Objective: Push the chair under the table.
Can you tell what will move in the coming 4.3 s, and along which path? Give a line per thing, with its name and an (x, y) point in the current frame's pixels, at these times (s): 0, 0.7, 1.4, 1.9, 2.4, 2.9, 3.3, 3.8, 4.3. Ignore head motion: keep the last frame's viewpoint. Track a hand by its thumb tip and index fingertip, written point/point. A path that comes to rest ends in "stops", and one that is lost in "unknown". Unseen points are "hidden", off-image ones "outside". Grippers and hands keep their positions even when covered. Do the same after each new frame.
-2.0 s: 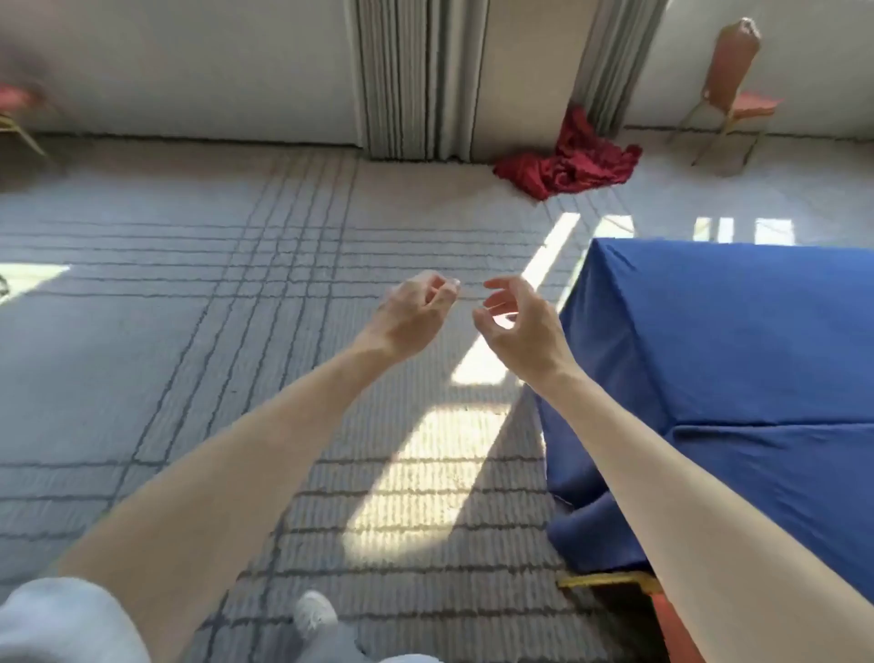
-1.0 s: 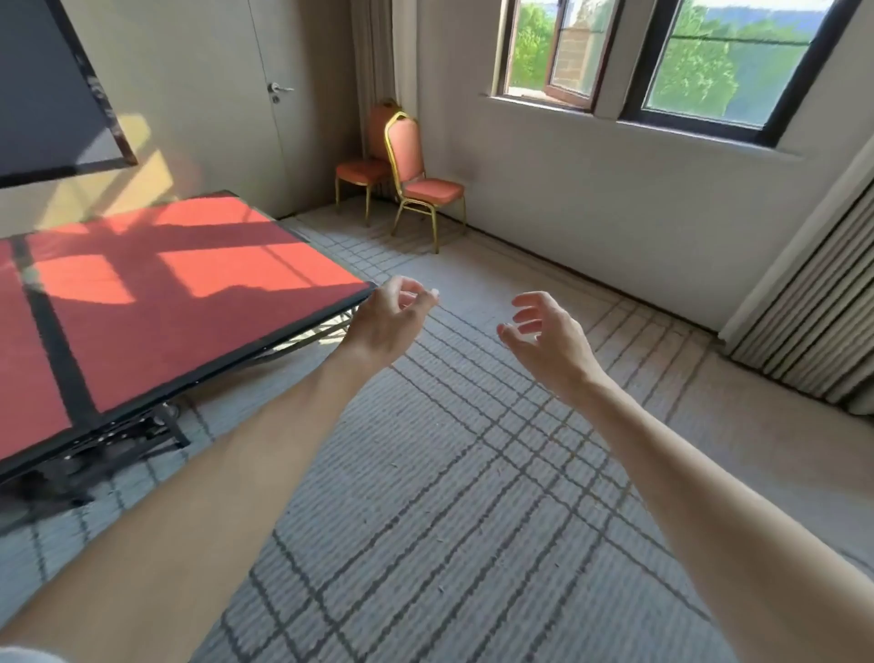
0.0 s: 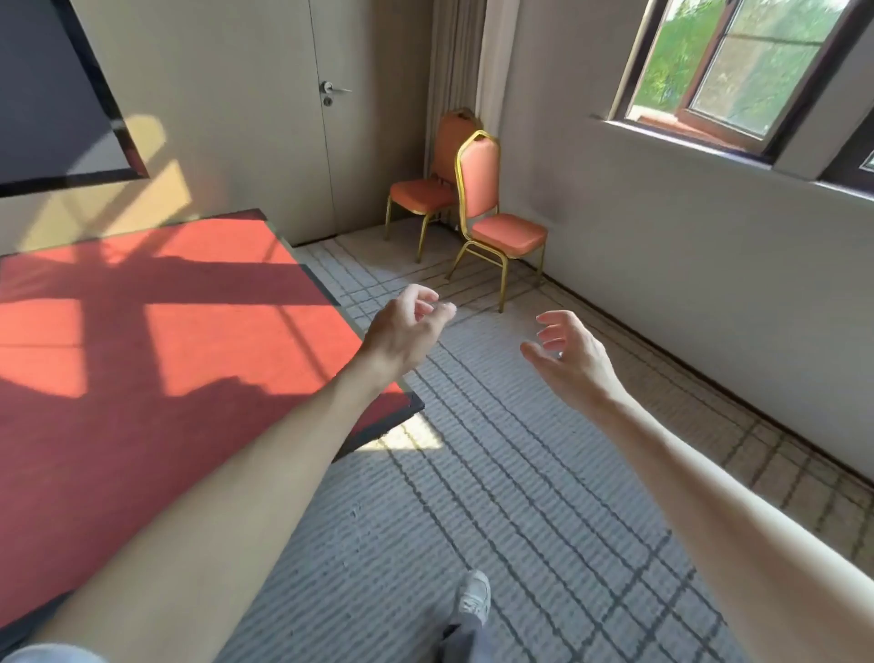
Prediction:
orange chair with gold frame: (493, 223) (493, 223) (493, 223) (493, 223) (493, 223) (493, 223) (493, 219) (510, 220) (531, 227)
left hand: (451, 304)/(443, 301) (476, 142)/(471, 148) (462, 112)/(460, 115) unknown
right hand: (523, 345)/(536, 321) (503, 161)/(509, 155) (490, 130)/(496, 129) (478, 117)/(485, 120) (467, 120)/(475, 125) (469, 130)/(477, 136) (472, 132)/(477, 131) (503, 125)/(506, 121) (542, 123)/(544, 125)

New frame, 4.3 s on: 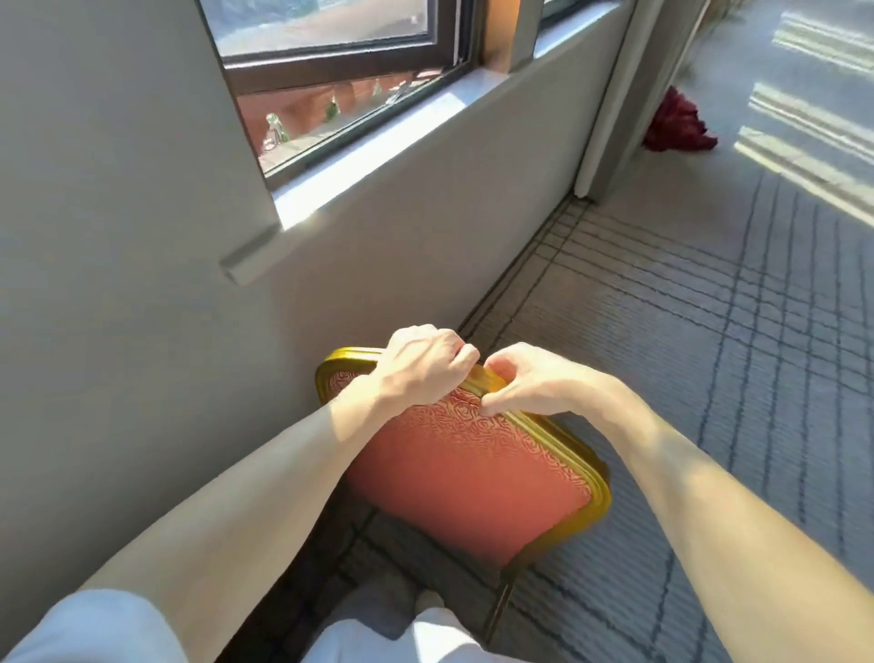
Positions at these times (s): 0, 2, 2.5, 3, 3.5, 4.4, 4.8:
orange chair with gold frame: (462, 468) (665, 313) (717, 303) (827, 286) outside outside outside
left hand: (465, 342)/(438, 367) (823, 132)/(785, 154) outside/(861, 136) outside outside outside outside
right hand: (481, 406)/(491, 397) (803, 155)/(796, 175) (862, 140)/(868, 147) outside outside outside outside

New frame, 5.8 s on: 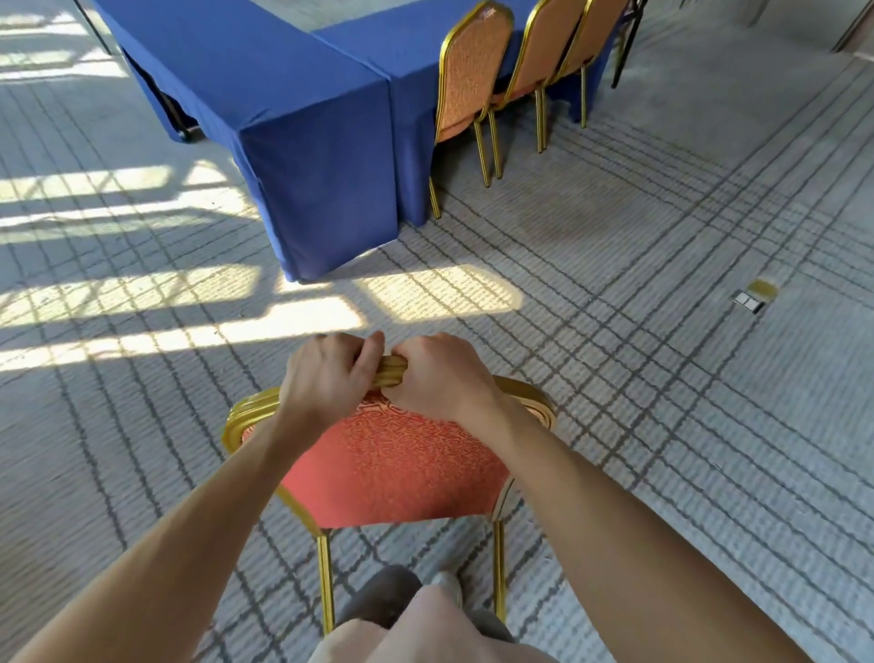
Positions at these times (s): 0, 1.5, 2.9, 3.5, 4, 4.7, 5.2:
orange chair with gold frame: (400, 462) (439, 142) (379, 38) (383, 64) (392, 98) (387, 109) (377, 95)
left hand: (375, 329)/(353, 378) (433, 106)/(421, 136) (349, 6)/(345, 31) (383, 70)/(383, 89) (404, 105)/(404, 125) (403, 114)/(403, 126) (389, 102)/(390, 114)
right hand: (381, 372)/(407, 384) (436, 132)/(445, 134) (359, 24)/(369, 15) (393, 92)/(400, 92) (417, 123)/(420, 121) (412, 126)/(416, 128) (398, 113)/(402, 116)

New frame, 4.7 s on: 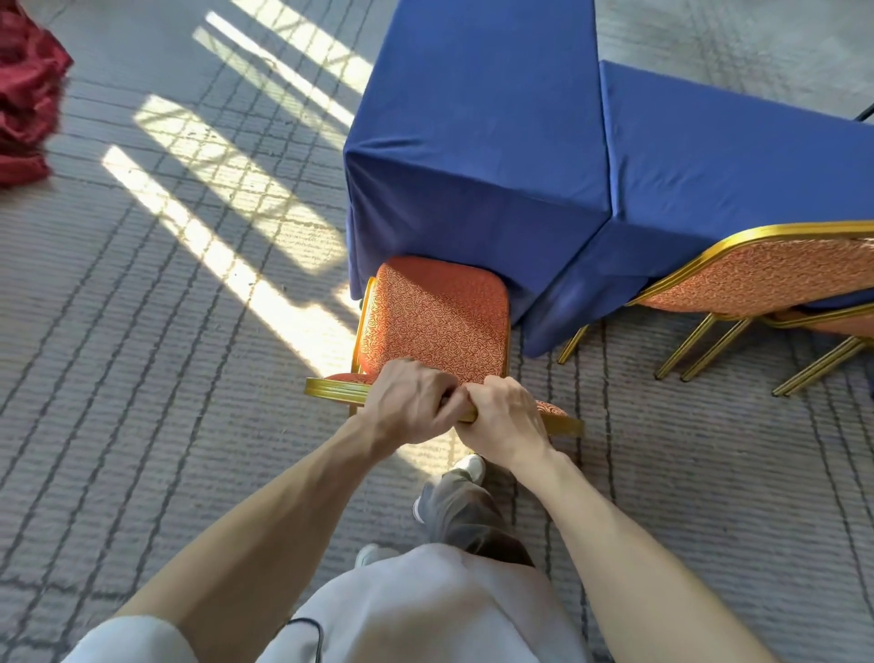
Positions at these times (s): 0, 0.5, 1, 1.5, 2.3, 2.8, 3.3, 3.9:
orange chair with gold frame: (437, 355) (465, 302) (480, 303) (472, 301) hidden hidden hidden hidden
left hand: (457, 383)/(430, 406) (478, 325)/(455, 347) (476, 329)/(454, 350) (319, 298)/(325, 312) unknown
right hand: (461, 406)/(469, 409) (478, 350)/(487, 353) (472, 368)/(482, 359) (318, 327)/(323, 312) unknown

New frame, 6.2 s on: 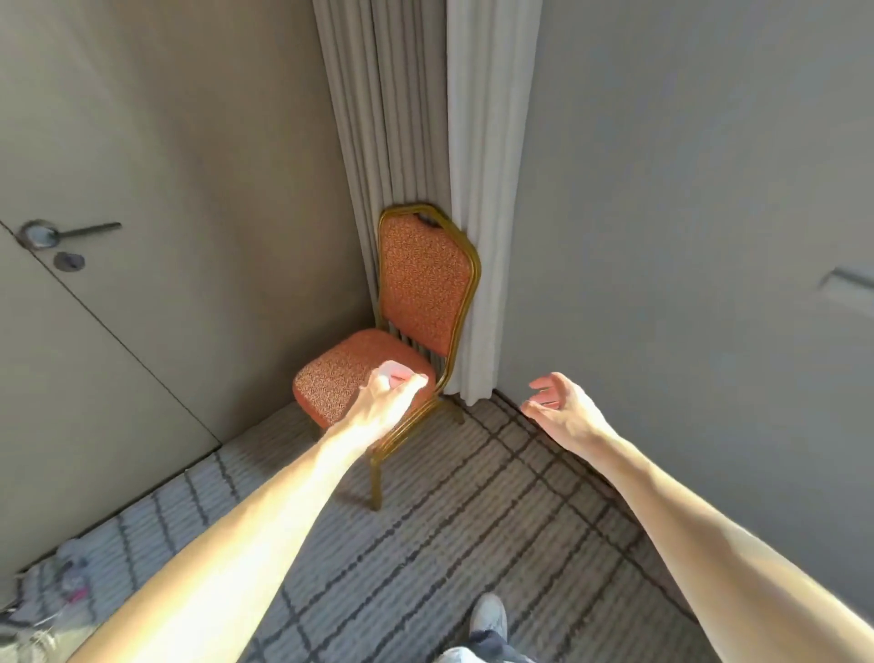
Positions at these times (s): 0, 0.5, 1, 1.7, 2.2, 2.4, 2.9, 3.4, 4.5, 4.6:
orange chair with gold frame: (399, 335) (399, 335) (399, 335) (398, 341) (348, 363) (333, 369) (309, 398) (308, 399) (295, 510) (312, 531)
right hand: (523, 405)/(527, 387) (485, 262)/(485, 253) (449, 200)/(448, 194) (402, 194)/(413, 199) (312, 197)/(308, 206) (278, 199)/(289, 214) (217, 239)/(230, 248) (206, 244)/(221, 245) (170, 354)/(182, 347) (197, 362)/(208, 379)

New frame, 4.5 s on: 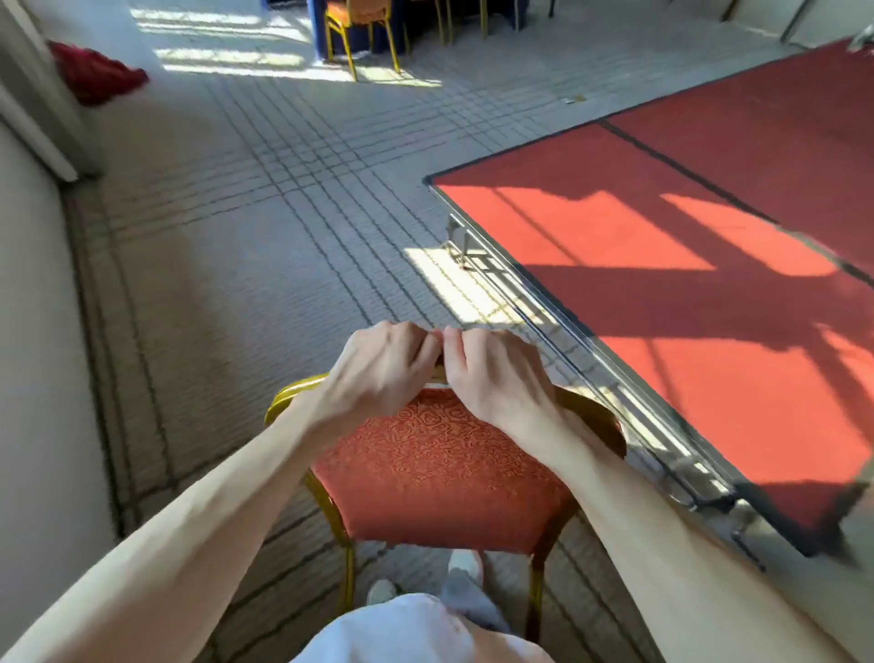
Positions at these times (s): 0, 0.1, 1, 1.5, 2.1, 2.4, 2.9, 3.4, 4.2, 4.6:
orange chair with gold frame: (441, 468) (424, 447) (356, 383) (303, 298) (264, 235) (250, 230) (233, 190) (228, 173) (197, 110) (189, 100)
left hand: (440, 328)/(415, 365) (411, 325)/(387, 367) (294, 233)/(295, 272) (206, 98)/(205, 130) (174, 75)/(169, 96) (160, 67)/(155, 87) (144, 10)/(141, 32) outside/(134, 10) outside outside
right hand: (449, 320)/(465, 374) (422, 319)/(437, 363) (305, 220)/(325, 249) (212, 100)/(237, 131) (191, 70)/(212, 98) (176, 66)/(194, 86) (151, 10)/(169, 31) outside/(159, 18) outside/(153, 1) outside

